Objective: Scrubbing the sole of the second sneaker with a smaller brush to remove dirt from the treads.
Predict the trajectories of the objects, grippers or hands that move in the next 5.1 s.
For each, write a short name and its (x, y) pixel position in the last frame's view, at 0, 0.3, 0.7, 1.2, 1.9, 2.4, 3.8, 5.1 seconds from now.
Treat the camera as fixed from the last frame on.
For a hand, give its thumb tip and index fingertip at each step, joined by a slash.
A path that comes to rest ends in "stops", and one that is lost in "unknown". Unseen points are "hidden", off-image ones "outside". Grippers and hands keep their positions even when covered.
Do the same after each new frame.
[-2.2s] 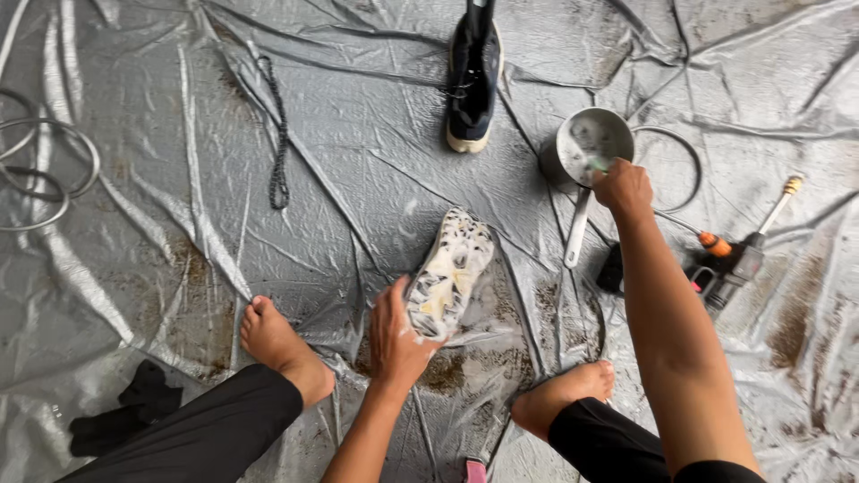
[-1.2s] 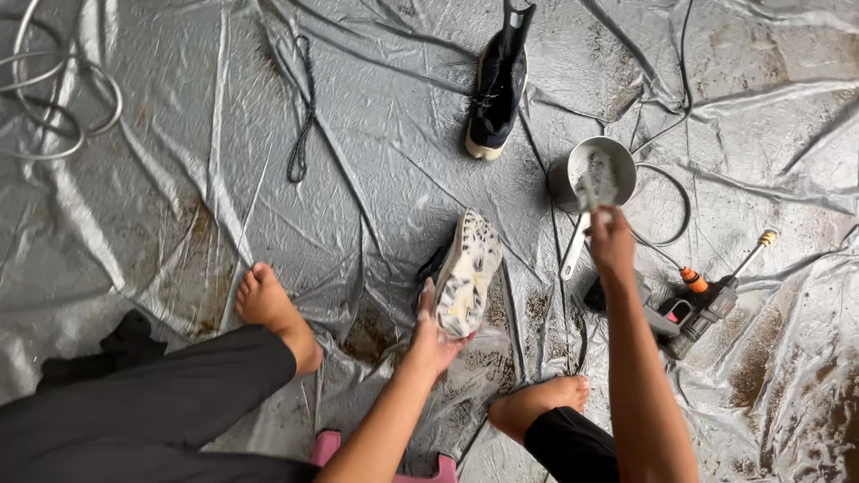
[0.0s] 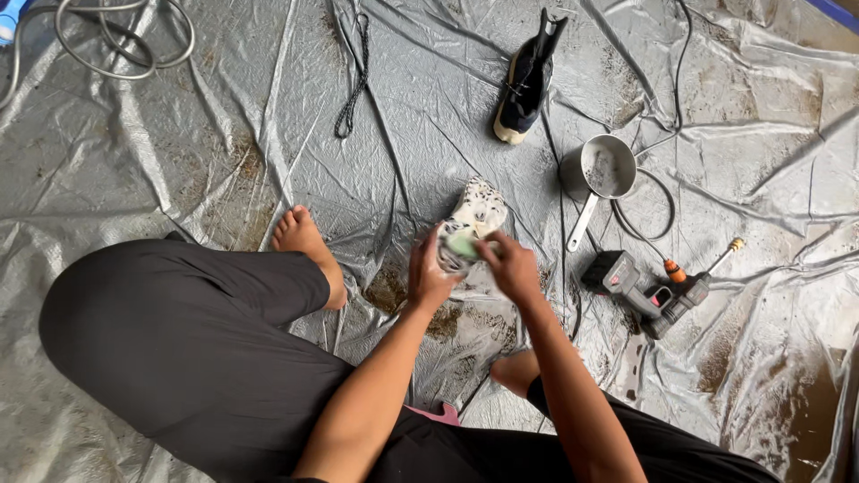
black sneaker with soapy white sole: (470, 224) (478, 232) (482, 234) (483, 237) (485, 239) (482, 241) (482, 222) (487, 220)
light green brush: (468, 247) (470, 245) (494, 255) (473, 264) (480, 268) (478, 282) (587, 182) (594, 175)
left hand: (469, 276)/(444, 225) (487, 273)/(464, 231) (488, 283)/(470, 225) (486, 289)/(473, 237) (482, 294)/(471, 234) (480, 299)/(475, 239) (491, 274)/(459, 212) (484, 275)/(464, 208)
right hand: (472, 247)/(480, 249) (474, 246)/(486, 262) (495, 252)/(507, 275) (477, 254)/(486, 276) (505, 262)/(510, 290) (501, 268)/(502, 292) (595, 186)/(605, 192) (581, 175)/(590, 189)

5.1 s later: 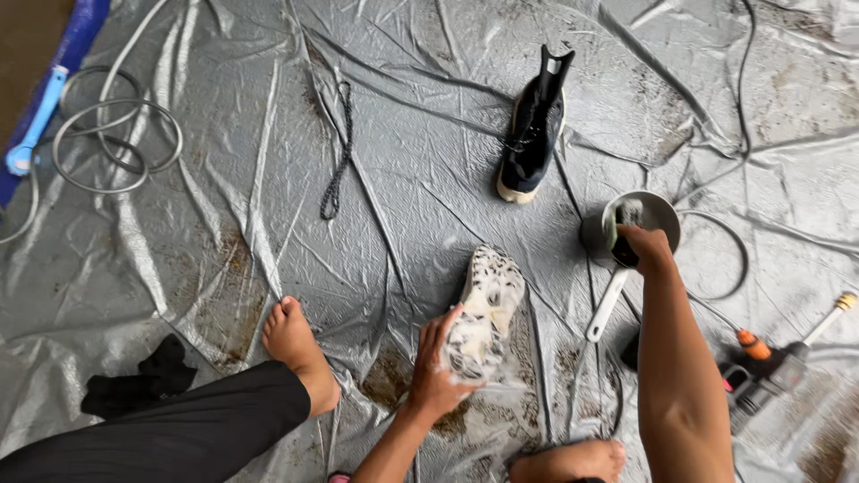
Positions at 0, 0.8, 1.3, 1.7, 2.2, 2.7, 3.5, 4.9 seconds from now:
black sneaker with soapy white sole: (485, 314) (474, 333) (475, 334) (481, 328) (483, 328) (483, 334) (488, 325) (483, 325)
small dark scrubber: (625, 247) (472, 369) (491, 351) (495, 356) (487, 358) (505, 350) (492, 360) (475, 358)
left hand: (487, 378)/(453, 307) (472, 404)/(454, 326) (472, 398)/(459, 325) (477, 388)/(464, 320) (481, 388)/(464, 322) (486, 390)/(466, 322) (487, 380)/(468, 319) (473, 378)/(459, 315)
right hand: (612, 228)/(627, 241) (462, 389)/(477, 364) (480, 363)/(498, 352) (476, 374)/(496, 354) (483, 379)/(496, 367) (509, 366)/(524, 363) (487, 381)/(498, 367) (469, 378)/(478, 361)

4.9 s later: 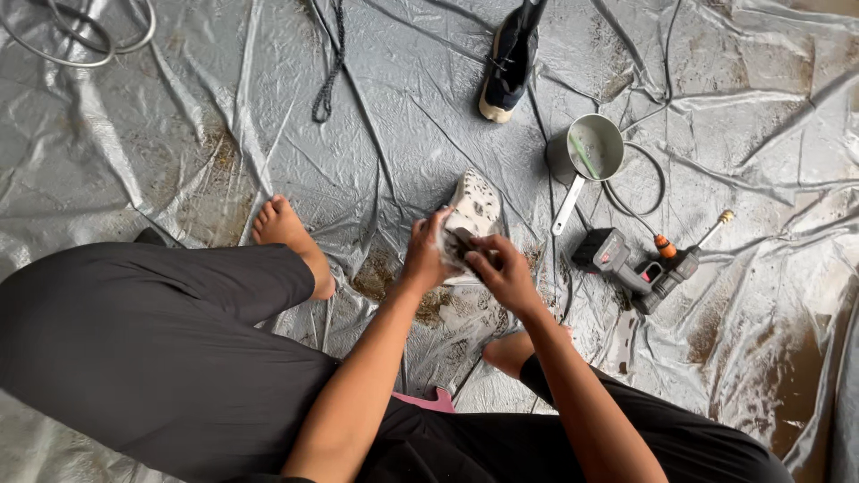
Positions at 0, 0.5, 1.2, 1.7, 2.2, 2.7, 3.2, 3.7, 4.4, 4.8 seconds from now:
small dark scrubber: (464, 243) (488, 236) (477, 242) (490, 229) (480, 238) (489, 226) (483, 242) (487, 222) (488, 228) (499, 245)
left hand: (458, 267)/(447, 212) (465, 270)/(455, 213) (464, 271)/(453, 216) (476, 269)/(457, 217) (468, 268)/(449, 218) (475, 265)/(458, 219) (470, 260)/(453, 215) (479, 267)/(460, 220) (476, 265)/(460, 218) (474, 271)/(463, 225)
right hand: (460, 259)/(466, 247) (478, 249)/(489, 242) (470, 254)/(485, 249) (485, 239)/(498, 236) (475, 250)/(486, 244) (484, 229)/(496, 225) (477, 253)/(491, 250) (485, 228)/(495, 223) (484, 235)/(493, 231) (490, 250)/(499, 244)

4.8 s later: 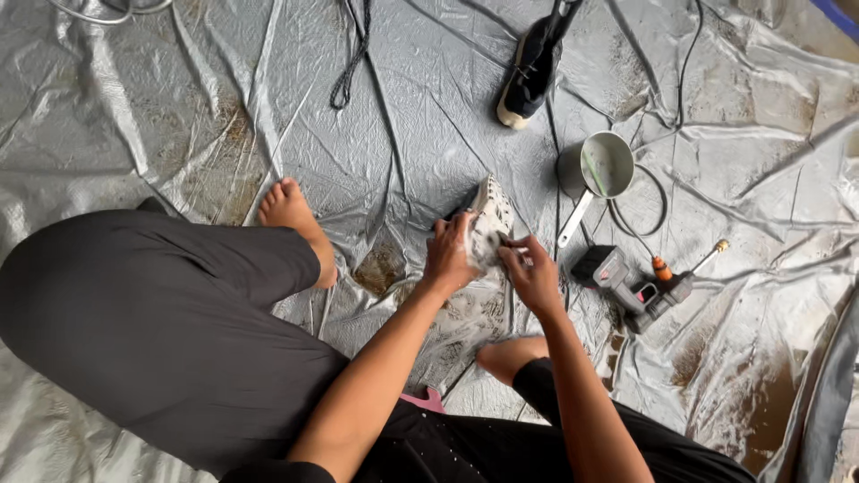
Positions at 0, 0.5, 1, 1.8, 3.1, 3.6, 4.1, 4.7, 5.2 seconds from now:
small dark scrubber: (507, 246) (502, 227) (510, 229) (495, 199) (502, 214) (493, 236) (504, 222) (509, 222) (499, 214)
right hand: (498, 249)/(507, 244) (493, 232)/(506, 230) (504, 235)/(516, 232) (488, 207)/(501, 205) (493, 224)/(506, 221) (487, 241)/(499, 237) (494, 230)/(507, 225) (502, 228)/(515, 222) (489, 228)/(502, 221)

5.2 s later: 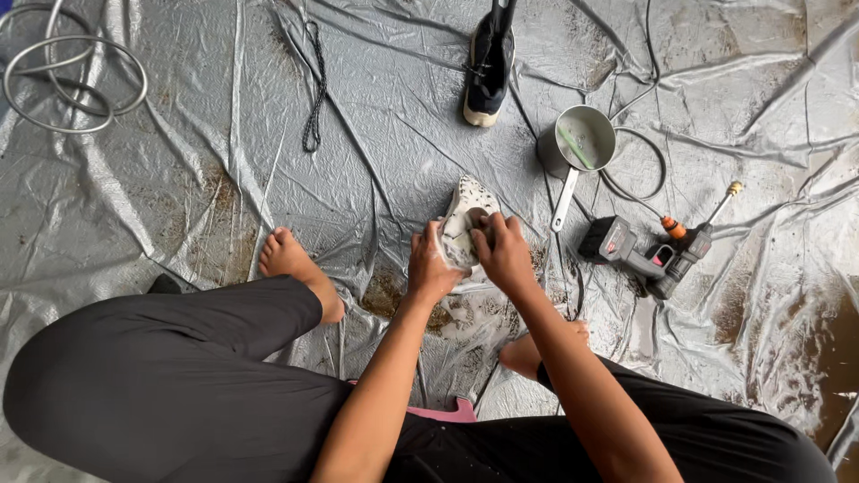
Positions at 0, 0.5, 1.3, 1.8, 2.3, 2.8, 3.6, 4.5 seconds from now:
black sneaker with soapy white sole: (467, 223) (458, 221) (456, 229) (467, 230) (437, 226) stops
small dark scrubber: (479, 220) (502, 210) (463, 223) (480, 229) (438, 221) (444, 227) (466, 241) (454, 239)
left hand: (468, 273)/(444, 227) (457, 257)/(438, 211) (461, 259)/(449, 228) (474, 266)/(462, 227) (458, 254)/(436, 216) (455, 262)/(440, 211) (450, 273)/(434, 219) (455, 280)/(451, 229)
right hand: (473, 236)/(484, 226) (505, 214)/(512, 205) (469, 239)/(473, 229) (477, 235)/(473, 219) (440, 209)/(455, 210) (453, 201)/(456, 219) (469, 220)/(466, 241) (465, 216)/(467, 237)

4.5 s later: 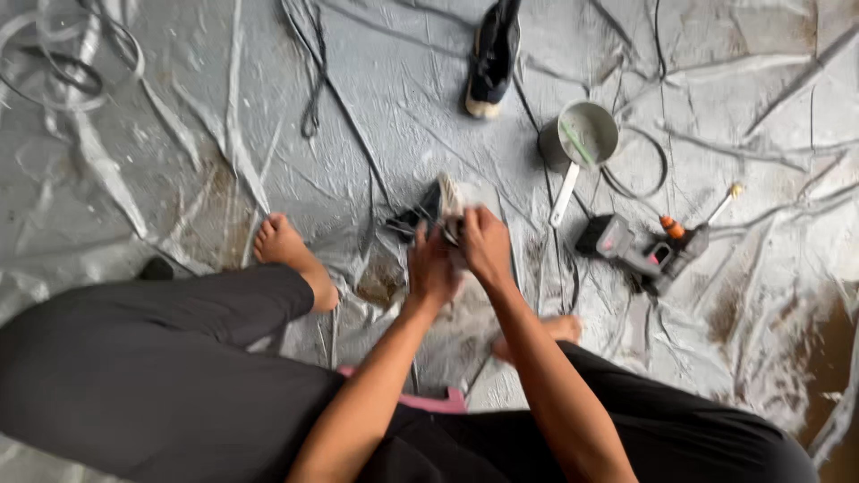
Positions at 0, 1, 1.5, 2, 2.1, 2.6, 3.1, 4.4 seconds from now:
black sneaker with soapy white sole: (440, 215) (448, 214) (444, 209) (448, 215) (449, 211) (447, 211) (450, 212) (462, 227)
small dark scrubber: (455, 231) (481, 239) (460, 226) (500, 263) (493, 251) (462, 223) (495, 251) (477, 229)
left hand: (454, 273)/(453, 221) (468, 263)/(452, 217) (471, 253)/(463, 218) (483, 266)/(459, 208) (476, 258)/(459, 211) (471, 257)/(464, 221) (478, 262)/(455, 214) (490, 270)/(458, 221)
right hand: (467, 208)/(469, 230) (503, 222)/(496, 238) (478, 212)/(477, 226) (519, 256)/(507, 268) (514, 239)/(501, 249) (483, 207)/(479, 221) (514, 238)/(506, 251) (483, 203)/(489, 232)

